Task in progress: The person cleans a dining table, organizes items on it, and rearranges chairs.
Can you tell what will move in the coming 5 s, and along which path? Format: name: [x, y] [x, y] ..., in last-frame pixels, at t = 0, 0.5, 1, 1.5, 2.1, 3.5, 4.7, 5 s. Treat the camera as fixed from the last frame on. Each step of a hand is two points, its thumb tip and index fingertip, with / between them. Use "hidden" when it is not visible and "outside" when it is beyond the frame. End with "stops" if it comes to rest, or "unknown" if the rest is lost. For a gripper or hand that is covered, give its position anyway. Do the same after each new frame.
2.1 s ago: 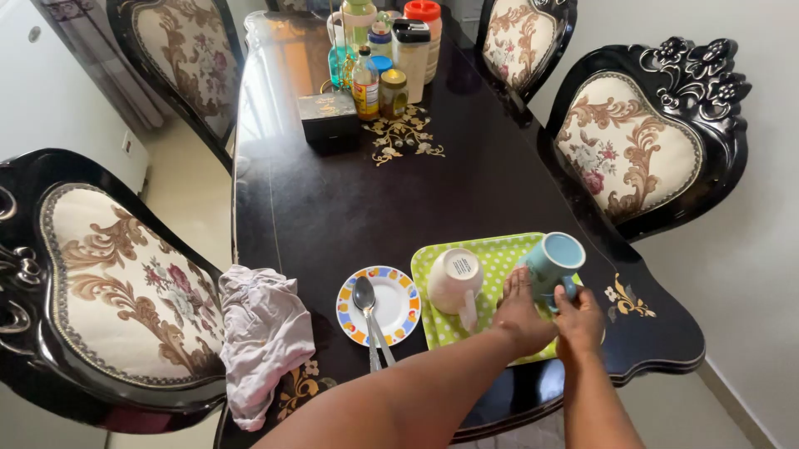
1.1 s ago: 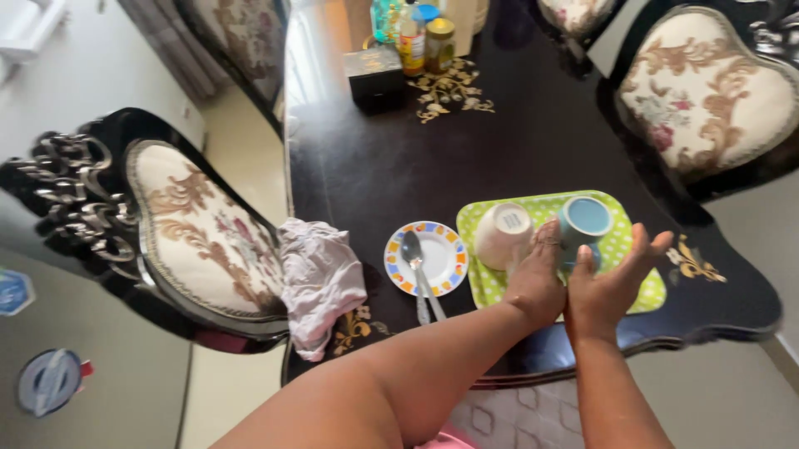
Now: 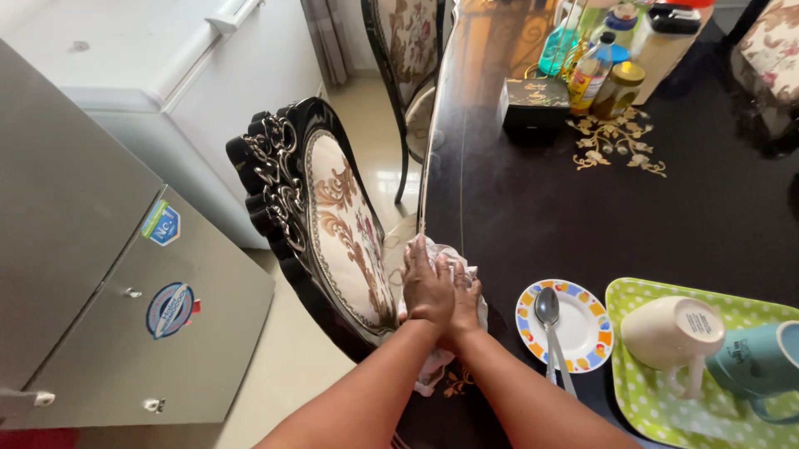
pale grey cloth: [439, 306] [454, 403] outside [448, 346] [265, 192] [331, 150] [276, 140] [282, 157]
left hand: [442, 258]/[419, 236] [505, 312]/[476, 280] [525, 334]/[486, 297] [521, 153]/[459, 119] [351, 151]/[306, 105] [307, 57]/[283, 36] [308, 57]/[277, 41] [459, 133]/[437, 103]
right hand: [410, 318]/[427, 265] outside/[432, 394] outside [433, 310]/[450, 217] [277, 267]/[286, 254] [259, 165]/[272, 115] [282, 164]/[280, 150] [438, 170]/[448, 163]

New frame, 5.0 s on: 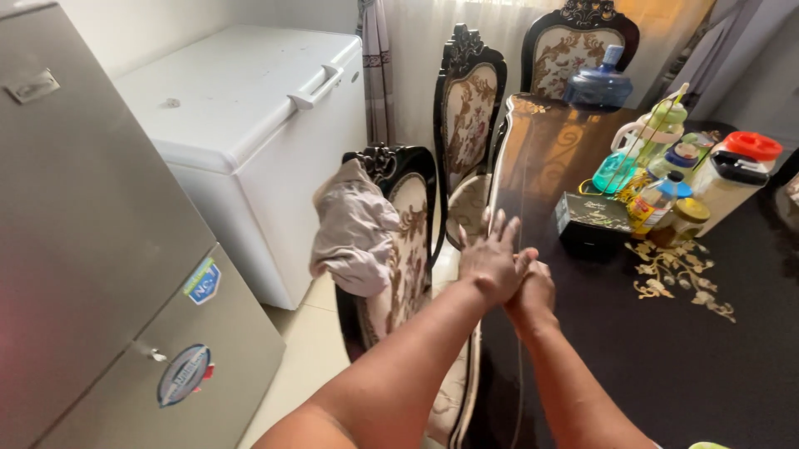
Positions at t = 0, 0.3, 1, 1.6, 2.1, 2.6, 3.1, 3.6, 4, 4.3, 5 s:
black cardboard box: [592, 223] [592, 223] [597, 215] [591, 229] [585, 315] [583, 370] [582, 359] [579, 368] [586, 373] [584, 373] [579, 369]
left hand: [532, 245]/[510, 212] [573, 250]/[546, 223] [576, 235]/[573, 198] [566, 256]/[573, 225] [547, 354]/[557, 314] [570, 413]/[581, 344] [578, 410]/[576, 315] [585, 422]/[574, 325] [597, 409]/[574, 330] [605, 431]/[596, 340] [619, 435]/[597, 350]
right hand: [502, 271]/[510, 265] [562, 259]/[574, 245] [574, 240]/[603, 211] [567, 263]/[590, 229] [564, 350]/[581, 317] [562, 411]/[573, 379] [594, 376]/[636, 362] [600, 372]/[629, 368] [623, 397]/[640, 387] [610, 403]/[633, 384] [607, 410]/[630, 385]

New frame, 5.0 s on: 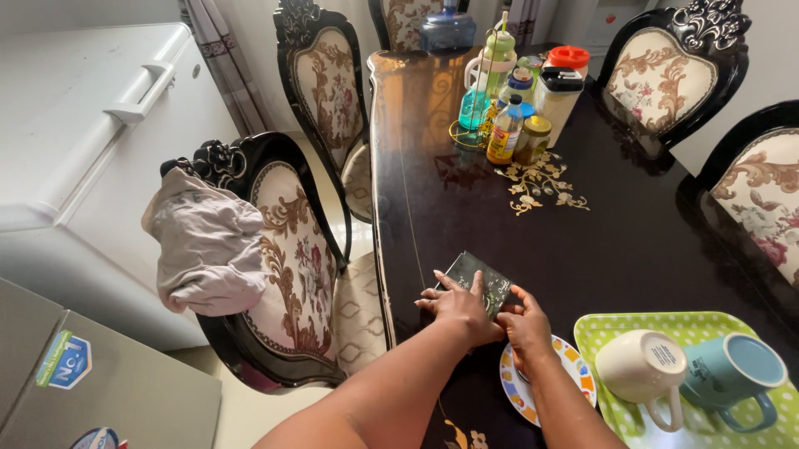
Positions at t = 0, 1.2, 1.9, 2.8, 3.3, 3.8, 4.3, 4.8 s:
black cardboard box: [472, 291] [470, 295] [470, 298] [471, 304] [462, 308] [459, 305] stops
left hand: [505, 333]/[476, 269] [505, 337]/[485, 275] [506, 343]/[473, 275] [502, 355]/[483, 266] [485, 328]/[462, 262] [482, 341]/[466, 268] [488, 333]/[461, 269] [482, 334]/[458, 266]
right hand: [498, 316]/[511, 288] [498, 313]/[509, 296] [503, 301]/[510, 282] [490, 294]/[511, 308] [498, 316]/[504, 294] [488, 322]/[498, 289] [482, 315]/[497, 286] [479, 317]/[493, 281]

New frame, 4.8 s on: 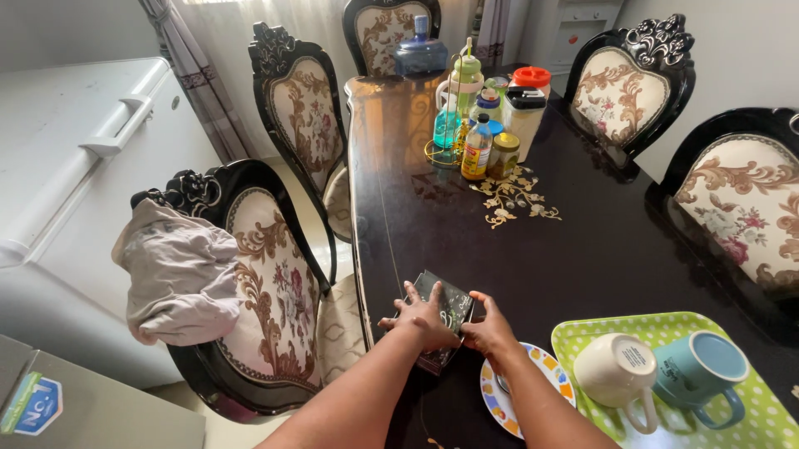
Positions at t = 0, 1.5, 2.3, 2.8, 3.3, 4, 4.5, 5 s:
left hand: [460, 348]/[435, 281] [456, 321]/[428, 269] [448, 365]/[427, 284] [430, 331]/[435, 282] [421, 316]/[398, 265] [409, 353]/[384, 302] [410, 344]/[395, 299] [405, 334]/[393, 311]
right hand: [459, 330]/[472, 295] [480, 303]/[459, 327] [431, 354]/[456, 342] [426, 339]/[454, 335] [423, 357]/[418, 312] [422, 317]/[416, 311] [416, 315]/[413, 312] [422, 275]/[422, 283]

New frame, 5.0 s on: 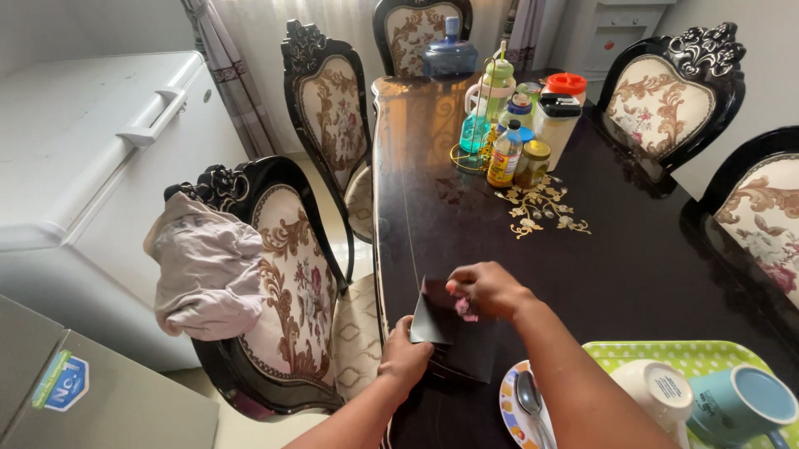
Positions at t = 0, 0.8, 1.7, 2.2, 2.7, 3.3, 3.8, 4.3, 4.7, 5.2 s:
black stick sachet: hidden hidden hidden hidden hidden [452, 319] [536, 324] [586, 428] [575, 435] [559, 416]
left hand: [425, 344]/[414, 319] [410, 318]/[364, 289] [458, 307]/[466, 271] [432, 316]/[439, 274] [426, 317]/[424, 275] [419, 307]/[425, 273] [460, 327]/[432, 297] [546, 428]/[537, 391] outside/[555, 405] [546, 423]/[558, 383]
right hand: [446, 285]/[446, 294] [473, 329]/[459, 319] [518, 380]/[487, 324] [515, 371]/[507, 313] [470, 340]/[448, 306] [460, 322]/[463, 306] [525, 314]/[518, 317] [563, 400]/[566, 391] [554, 407]/[557, 398] [561, 369]/[573, 363]

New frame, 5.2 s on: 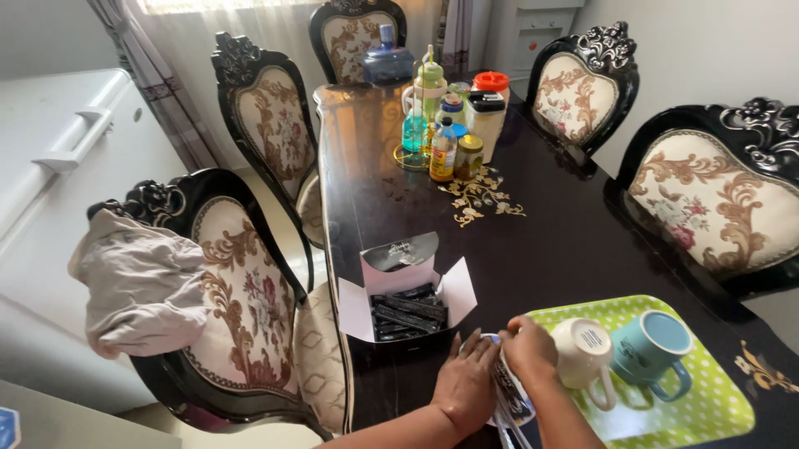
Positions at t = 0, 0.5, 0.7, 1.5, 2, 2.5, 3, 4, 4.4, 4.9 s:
black cardboard box: [407, 313] [400, 303] [400, 301] [401, 304] [402, 305] [402, 305] [408, 292] [399, 285] [397, 286] [404, 286]
black stick sachet: hidden hidden hidden [489, 317] [510, 366] [502, 356] [502, 356] [502, 356] hidden hidden
left hand: [487, 379]/[495, 342] [378, 294]/[379, 286] [374, 294]/[376, 287] [424, 291]/[426, 295] [491, 375]/[499, 362] [462, 318]/[463, 294] [406, 322]/[409, 265] [383, 252]/[333, 223] [397, 263]/[340, 243] [382, 298]/[368, 278]
right hand: [502, 333]/[512, 327] [419, 315]/[418, 311] [413, 316]/[408, 302] [491, 313]/[483, 305] [521, 357]/[515, 348] [497, 318]/[504, 309] [454, 286]/[470, 259] [401, 310]/[410, 291] [402, 255]/[438, 215] [411, 225]/[415, 220]

